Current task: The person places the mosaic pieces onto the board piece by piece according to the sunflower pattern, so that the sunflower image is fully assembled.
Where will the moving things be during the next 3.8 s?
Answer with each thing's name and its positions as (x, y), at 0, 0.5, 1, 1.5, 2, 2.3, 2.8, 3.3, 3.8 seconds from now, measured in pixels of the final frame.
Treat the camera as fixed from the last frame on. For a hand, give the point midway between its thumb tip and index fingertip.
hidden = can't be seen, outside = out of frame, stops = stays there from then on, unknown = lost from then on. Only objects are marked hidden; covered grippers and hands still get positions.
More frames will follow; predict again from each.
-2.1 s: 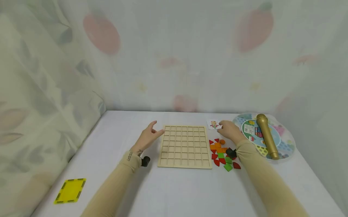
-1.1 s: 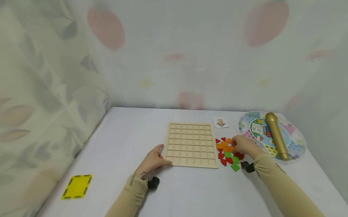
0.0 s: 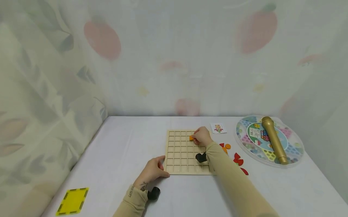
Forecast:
red triangle tile: (222, 145) (222, 145) (222, 145) (222, 145) (221, 145) (218, 141) (188, 134) (184, 137) (184, 137)
right hand: (189, 136) (189, 137) (200, 131) (219, 144) (218, 145) (214, 141) (184, 134) (180, 137) (180, 137)

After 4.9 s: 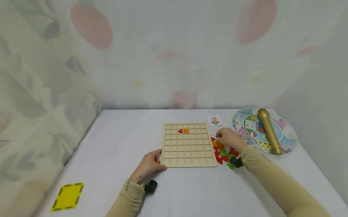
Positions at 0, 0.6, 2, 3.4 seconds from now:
red triangle tile: (213, 139) (213, 139) (208, 128) (191, 130)
right hand: (213, 140) (215, 150) (205, 128) (188, 130)

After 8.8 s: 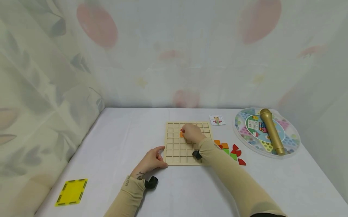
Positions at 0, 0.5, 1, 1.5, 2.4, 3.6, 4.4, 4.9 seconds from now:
orange square tile: (225, 145) (225, 145) (225, 145) (225, 145) (196, 135) stops
right hand: (178, 134) (201, 126) (220, 145) (222, 146) (192, 133) (209, 125) (213, 144) (214, 141)

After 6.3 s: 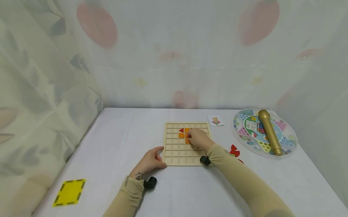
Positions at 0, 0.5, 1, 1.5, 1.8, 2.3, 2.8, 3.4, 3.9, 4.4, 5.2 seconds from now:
red triangle tile: (219, 148) (219, 148) (219, 148) (219, 148) (218, 148) (216, 148) (214, 142) (195, 140) stops
right hand: (183, 140) (190, 134) (218, 142) (216, 150) (216, 150) (212, 150) (210, 141) (191, 138) (190, 139) (191, 134) (223, 147)

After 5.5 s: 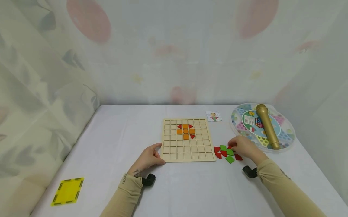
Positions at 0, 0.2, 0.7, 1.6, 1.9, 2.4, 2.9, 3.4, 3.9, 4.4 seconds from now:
red triangle tile: (230, 147) (230, 147) (232, 147) (216, 132) (191, 127) (180, 136) stops
right hand: (227, 148) (226, 148) (228, 149) (210, 133) (186, 130) (176, 137) (176, 138) (192, 126) (220, 140) (220, 150)

